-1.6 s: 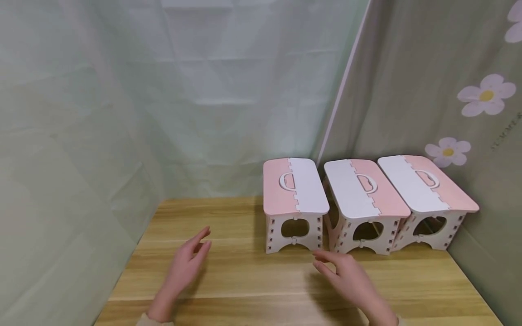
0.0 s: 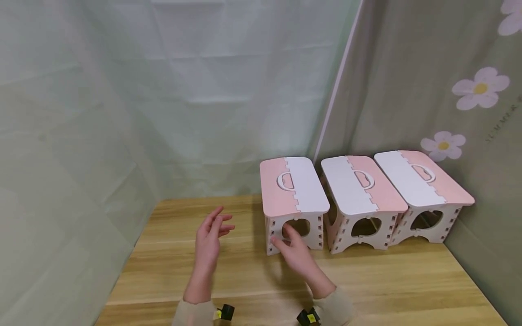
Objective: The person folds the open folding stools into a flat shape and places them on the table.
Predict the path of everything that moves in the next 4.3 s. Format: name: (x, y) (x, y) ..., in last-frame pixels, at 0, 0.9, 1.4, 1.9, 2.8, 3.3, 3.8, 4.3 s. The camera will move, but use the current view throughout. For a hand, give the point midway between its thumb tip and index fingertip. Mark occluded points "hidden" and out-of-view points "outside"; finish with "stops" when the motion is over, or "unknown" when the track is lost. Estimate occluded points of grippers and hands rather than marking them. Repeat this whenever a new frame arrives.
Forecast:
pink and white folding stool: (293, 201) (290, 212) (285, 215) (282, 218) (269, 221) (267, 223) (267, 220) (266, 214)
left hand: (211, 212) (211, 212) (208, 213) (210, 215) (210, 217) (213, 217) (226, 227) (229, 230)
right hand: (269, 231) (264, 240) (258, 251) (258, 251) (264, 259) (270, 261) (273, 247) (283, 231)

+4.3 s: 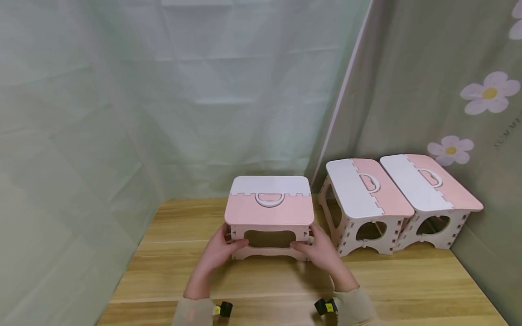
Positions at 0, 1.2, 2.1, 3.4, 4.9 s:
left hand: (233, 231) (239, 248) stops
right hand: (286, 233) (288, 245) stops

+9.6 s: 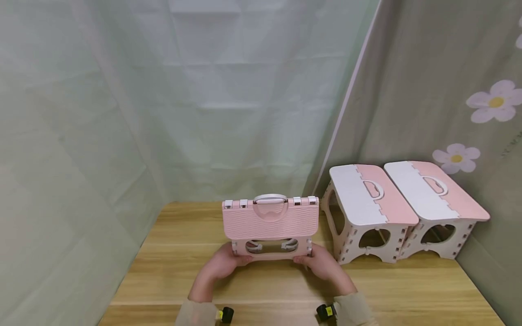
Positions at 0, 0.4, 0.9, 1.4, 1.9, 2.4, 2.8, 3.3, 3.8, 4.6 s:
left hand: (242, 254) (242, 253) (240, 255) (235, 258) (234, 255) (231, 244) (234, 249) stops
right hand: (286, 258) (285, 257) (286, 257) (286, 257) (292, 255) (297, 248) (296, 252) (297, 254) (294, 250) (293, 250)

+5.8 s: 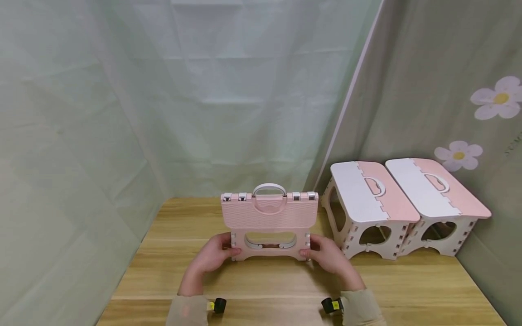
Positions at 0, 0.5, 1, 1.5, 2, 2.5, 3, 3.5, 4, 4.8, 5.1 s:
pink and white folding stool: (270, 225) (270, 222) (264, 223) (259, 230) (259, 236) (258, 239) (257, 235) (252, 235) (240, 234) (213, 233) (211, 233)
left hand: (233, 244) (231, 242) (222, 244) (217, 249) (218, 252) (218, 253) (218, 253) (217, 255) (203, 254) (177, 250) (174, 249)
right hand: (291, 245) (290, 244) (284, 250) (278, 258) (277, 260) (277, 257) (275, 258) (272, 257) (258, 256) (230, 256) (227, 255)

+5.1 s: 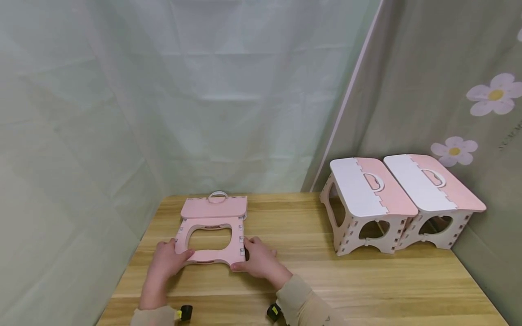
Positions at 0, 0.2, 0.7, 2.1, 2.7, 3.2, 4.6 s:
left hand: (174, 246) (173, 246) (172, 244) (169, 241) (169, 241) (172, 231) (232, 218)
right hand: (227, 252) (227, 252) (227, 250) (223, 249) (234, 246) (266, 234) (353, 230)

